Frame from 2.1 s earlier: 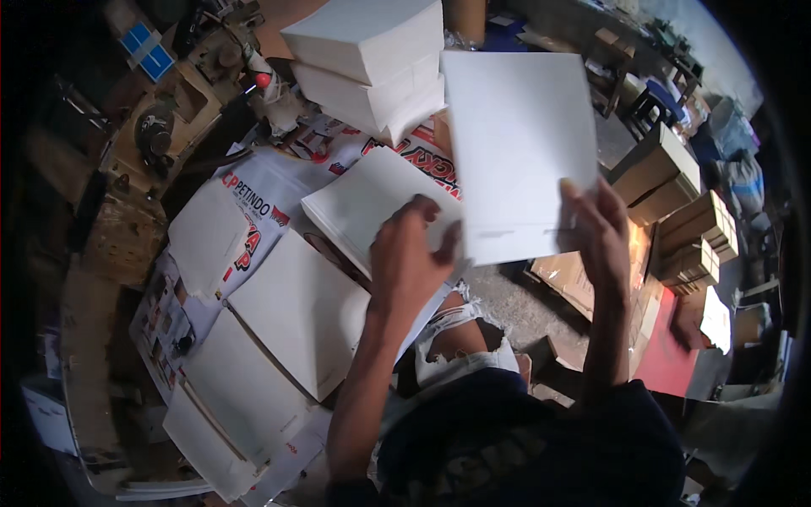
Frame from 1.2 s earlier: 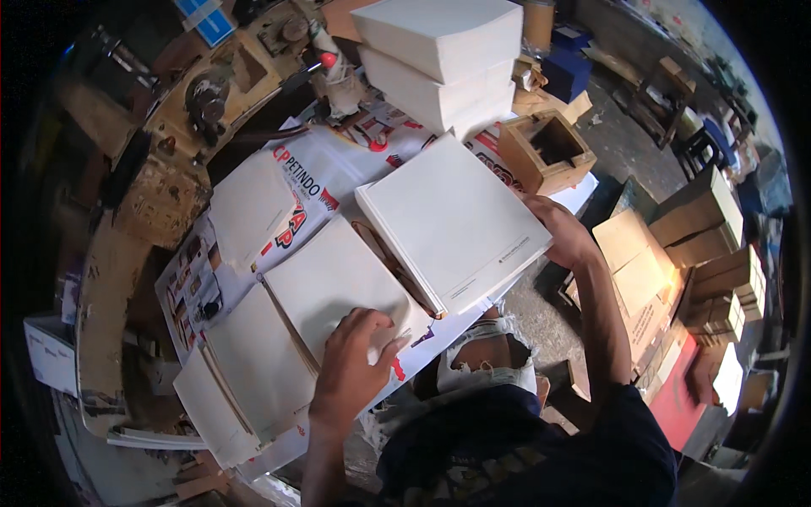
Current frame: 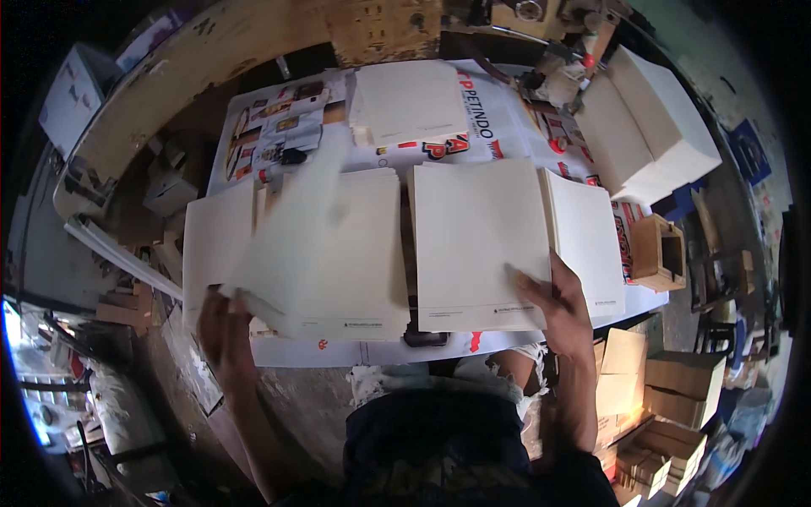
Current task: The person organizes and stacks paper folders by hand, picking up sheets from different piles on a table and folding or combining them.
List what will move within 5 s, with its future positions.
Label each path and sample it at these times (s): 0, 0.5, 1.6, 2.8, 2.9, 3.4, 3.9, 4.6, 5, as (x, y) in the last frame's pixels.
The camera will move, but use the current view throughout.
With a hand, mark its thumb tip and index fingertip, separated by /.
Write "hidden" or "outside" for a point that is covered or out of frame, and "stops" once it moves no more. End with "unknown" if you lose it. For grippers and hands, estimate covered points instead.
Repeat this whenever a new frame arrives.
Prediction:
white printed paper sheet set: (482, 243) (328, 254) (217, 258) (217, 258) (217, 258) hidden hidden hidden hidden
white printed paper sheet set: (587, 241) (587, 241) (567, 243) (484, 252) (481, 245) (322, 245) (279, 251) (217, 262) (217, 262)
white printed paper sheet: hidden hidden (355, 250) (341, 235) (313, 250) hidden hidden hidden hidden
white printed paper sheet set: hidden hidden hidden hidden hidden hidden (460, 241) (720, 319) (690, 289)
white printed paper sheet: hidden hidden hidden (586, 249) (586, 249) (586, 249) (586, 249) (566, 228) (588, 229)
left hand: (241, 304)/(244, 291) (261, 281)/(256, 267) (508, 304)/(503, 290) (326, 309)/(320, 304) (265, 299)/(261, 289) (267, 289)/(253, 267) (355, 294)/(328, 228) (601, 299)/(598, 285) (602, 278)/(585, 281)
right hand: (519, 276)/(523, 241) (358, 313)/(359, 253) (611, 289)/(626, 273) (535, 293)/(538, 263) (529, 296)/(532, 263) (377, 326)/(384, 270) (530, 316)/(518, 279) (703, 367)/(709, 348) (693, 346)/(694, 332)

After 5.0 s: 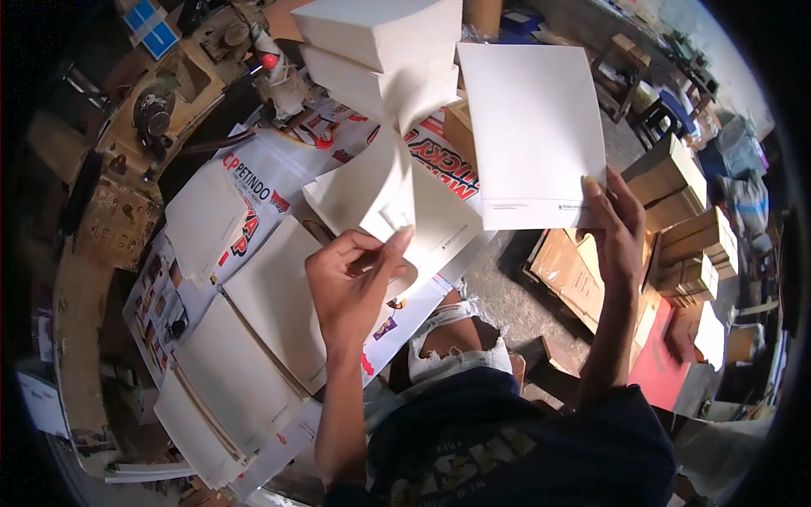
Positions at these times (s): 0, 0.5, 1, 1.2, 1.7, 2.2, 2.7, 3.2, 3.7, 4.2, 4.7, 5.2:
white printed paper sheet set: (532, 137) (427, 210) (436, 211) (433, 207) (344, 269) (327, 277) (238, 374) (195, 432) stops
white printed paper sheet: (374, 196) (394, 222) hidden hidden hidden hidden hidden hidden hidden hidden hidden hidden
white printed paper sheet: (279, 298) (279, 298) (260, 298) (246, 316) (280, 311) hidden hidden hidden hidden hidden hidden hidden
white printed paper sheet set: hidden hidden hidden hidden (355, 229) (355, 229) (355, 229) (355, 229) (394, 208) (409, 211) (334, 259) (294, 305)
white printed paper sheet: hidden hidden hidden hidden hidden hidden (296, 300) (296, 300) (296, 300) (278, 289) (272, 309) (297, 305)
left hand: (401, 237)/(389, 254) (394, 285)/(376, 272) (331, 332)/(320, 333) (297, 343)/(295, 340) (300, 407)/(264, 390) (253, 419)/(246, 418) (218, 426)/(212, 420) (184, 461)/(176, 457) (244, 379)/(229, 373) (315, 337)/(311, 337) (276, 370)/(279, 360) (298, 414)/(268, 396)
right hand: (594, 184)/(589, 164) (493, 226)/(485, 205) (483, 229)/(484, 203) (475, 226)/(473, 195) (383, 284)/(382, 248) (362, 297)/(360, 255) (275, 393)/(249, 354) (288, 380)/(250, 334) (460, 207)/(467, 180) (475, 211)/(477, 186) (402, 255)/(396, 224) (352, 292)/(358, 264)

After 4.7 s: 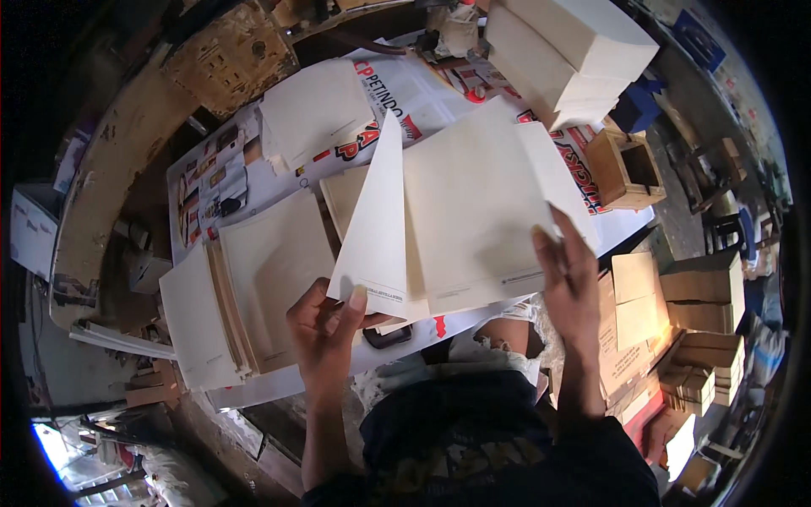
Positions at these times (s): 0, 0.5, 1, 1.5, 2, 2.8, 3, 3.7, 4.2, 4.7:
white printed paper sheet set: (479, 209) (403, 234) (394, 224) (294, 276) (248, 296) (190, 322) stops
white printed paper sheet: (276, 273) (276, 273) (263, 284) hidden hidden hidden hidden hidden hidden hidden
white printed paper sheet set: hidden hidden hidden hidden (289, 257) (674, 218) (620, 206) (532, 203) (430, 222) (407, 230)
white printed paper sheet: hidden (529, 191) (529, 191) (529, 191) (529, 191) (519, 177) (514, 163) hidden hidden hidden
white printed paper sheet: hidden hidden hidden (412, 226) (412, 226) (412, 226) (412, 226) (389, 216) (392, 231) hidden
white printed paper sheet: hidden hidden hidden hidden hidden (283, 275) (283, 275) (283, 275) (283, 275) (207, 288)
left hand: (362, 294)/(363, 284) (341, 349)/(317, 318) (270, 346)/(267, 343) (250, 332)/(227, 311) (244, 339)/(199, 295) (558, 249)/(542, 232) (539, 237)/(529, 239) (388, 284)/(381, 276) (336, 349)/(322, 321) (194, 390)/(184, 358)
right hand: (540, 238)/(542, 208) (471, 248)/(478, 225) (450, 256)/(454, 220) (324, 317)/(325, 269) (394, 304)/(398, 241) (691, 268)/(697, 251) (656, 239)/(663, 230) (584, 212)/(571, 196) (480, 252)/(475, 212) (453, 258)/(451, 225)

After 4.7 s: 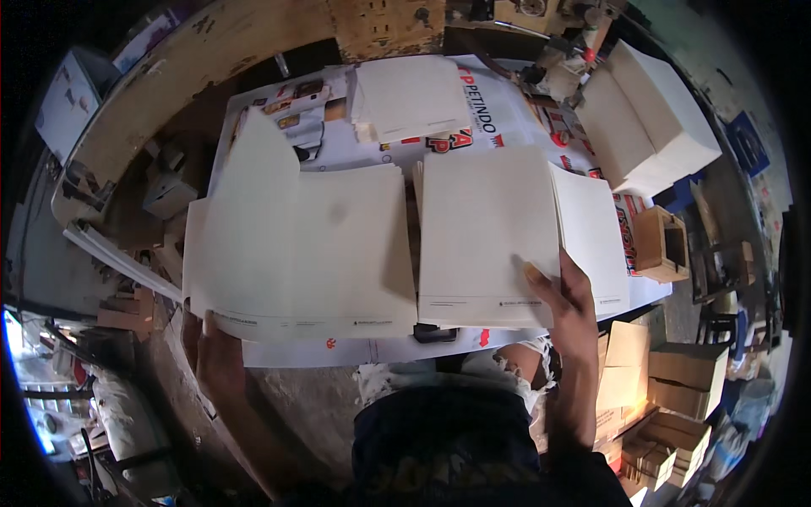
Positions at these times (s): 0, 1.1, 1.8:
white printed paper sheet set: (488, 238) (223, 256) hidden
left hand: (200, 334)/(196, 295) (188, 274)/(162, 259) (482, 386)/(475, 376)
right hand: (525, 275)/(526, 246) (614, 265)/(633, 249) (586, 261)/(608, 250)

